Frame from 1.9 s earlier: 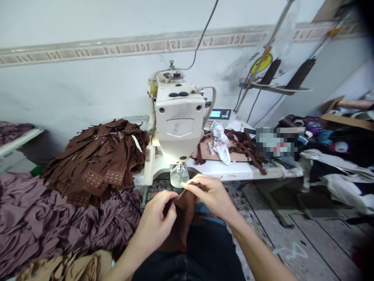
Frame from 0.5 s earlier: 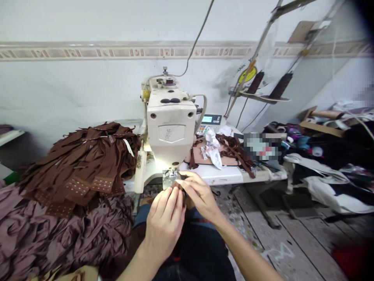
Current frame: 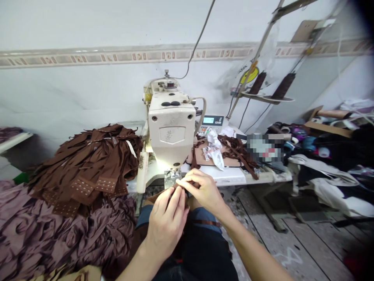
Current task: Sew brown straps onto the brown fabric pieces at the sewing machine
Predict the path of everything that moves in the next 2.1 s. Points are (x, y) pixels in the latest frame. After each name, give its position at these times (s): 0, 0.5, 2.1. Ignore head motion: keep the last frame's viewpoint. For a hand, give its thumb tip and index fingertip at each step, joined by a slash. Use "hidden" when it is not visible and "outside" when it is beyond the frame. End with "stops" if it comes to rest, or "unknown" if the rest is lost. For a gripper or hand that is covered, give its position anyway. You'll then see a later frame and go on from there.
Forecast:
brown fabric piece: (189, 209) (183, 214) (176, 235)
left hand: (183, 205)/(185, 191) (185, 200)/(182, 185) outside
right hand: (180, 179)/(180, 184) (187, 197)/(182, 207) unknown

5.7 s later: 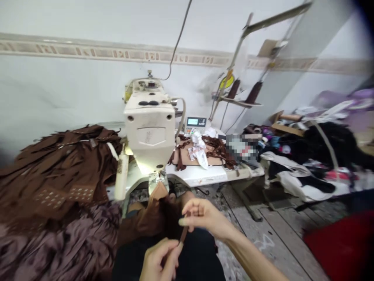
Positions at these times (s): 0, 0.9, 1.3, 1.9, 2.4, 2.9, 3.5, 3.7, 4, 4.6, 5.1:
brown fabric piece: (155, 214) (162, 226) (165, 218) (166, 228) (169, 212) (154, 221) (155, 249) (153, 242) (162, 214) (166, 216) (159, 220)
narrow brown strap: (184, 232) (164, 208) (162, 204) (165, 213) (166, 207) (161, 199) (165, 205) (163, 194) (162, 188) (165, 184) (173, 192)
left hand: (178, 248)/(183, 252) (159, 205)/(162, 193) (154, 206)/(163, 194) (154, 203)/(164, 188) (155, 202)/(164, 185) (151, 198)/(148, 201) (163, 219)/(170, 207) (157, 205)/(162, 207) (161, 211)/(164, 195) (161, 204)/(162, 187) (132, 238)/(129, 244)
right hand: (181, 225)/(183, 219) (162, 207)/(167, 215) (159, 182)/(164, 186) (169, 202)/(171, 214) (171, 195)/(172, 205) (161, 207)/(168, 215) (167, 193)/(168, 194) (164, 181)/(167, 183) (165, 173)/(164, 174) (162, 167)/(163, 167) (166, 209)/(168, 204)

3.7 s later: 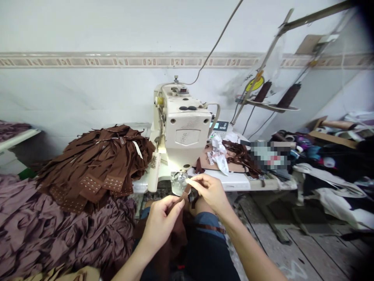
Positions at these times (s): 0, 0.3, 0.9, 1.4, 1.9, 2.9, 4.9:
brown fabric piece: (175, 237) (185, 212) (188, 214) (178, 217) (173, 224) (184, 227) (178, 210)
narrow brown strap: (186, 192) (186, 186) (187, 183) (195, 192) (202, 201) hidden hidden
left hand: (182, 201)/(185, 204) (185, 208)/(188, 193) (185, 201)/(186, 185) (155, 229)/(151, 234) (140, 215)/(134, 214) (177, 212)/(190, 201) unknown
right hand: (188, 180)/(190, 183) (188, 172)/(187, 174) (184, 166)/(184, 166) (188, 208)/(188, 203) (200, 226)/(206, 229) (188, 186)/(189, 191) (202, 152)/(202, 153)

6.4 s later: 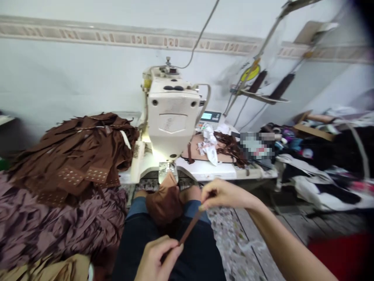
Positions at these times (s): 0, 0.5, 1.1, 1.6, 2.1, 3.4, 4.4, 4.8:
brown fabric piece: (165, 203) (172, 202) (171, 212) (173, 214) (174, 216) (165, 226) (168, 215) (171, 214)
narrow brown strap: (191, 226) (176, 217) (175, 199) (175, 188) (176, 197) (175, 197) (172, 177) (175, 171)
left hand: (181, 247)/(181, 259) (167, 206)/(173, 192) (173, 195)/(173, 182) (164, 191)/(177, 181) (169, 188)/(174, 177) (165, 200)/(166, 202) (163, 198)/(172, 186) (170, 193)/(174, 176)
right hand: (199, 215)/(201, 211) (176, 229)/(182, 236) (174, 187)/(175, 193) (178, 175)/(176, 181) (179, 186)/(176, 194) (169, 213)/(183, 211) (175, 165)/(175, 167) (174, 159)/(172, 159)

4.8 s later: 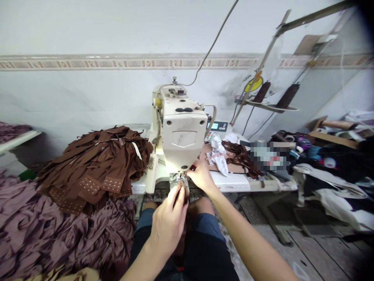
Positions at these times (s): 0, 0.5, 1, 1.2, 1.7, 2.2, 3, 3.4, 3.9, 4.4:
brown fabric piece: (183, 226) (179, 224) (179, 217) (179, 222) (183, 223) (177, 243) (183, 225) (188, 214) (188, 221) (189, 217)
narrow brown strap: (186, 181) (188, 177) (195, 187) (190, 196) (195, 186) hidden hidden hidden hidden hidden
left hand: (182, 203)/(186, 186) (173, 210)/(176, 193) (148, 212)/(151, 212) (149, 205)/(153, 201) (159, 205)/(159, 203) (168, 215)/(172, 211) (176, 220)/(183, 212) (181, 208)/(188, 197) (181, 209)/(188, 198) (182, 207)/(190, 193)
right hand: (185, 169)/(182, 169) (189, 170)/(188, 172) (194, 199)/(201, 208) (184, 214)/(194, 225) (193, 199)/(196, 212) (193, 266)/(192, 258) (185, 197)/(189, 204) (186, 188)/(182, 191) (189, 195)/(181, 189) (185, 183)/(182, 188)

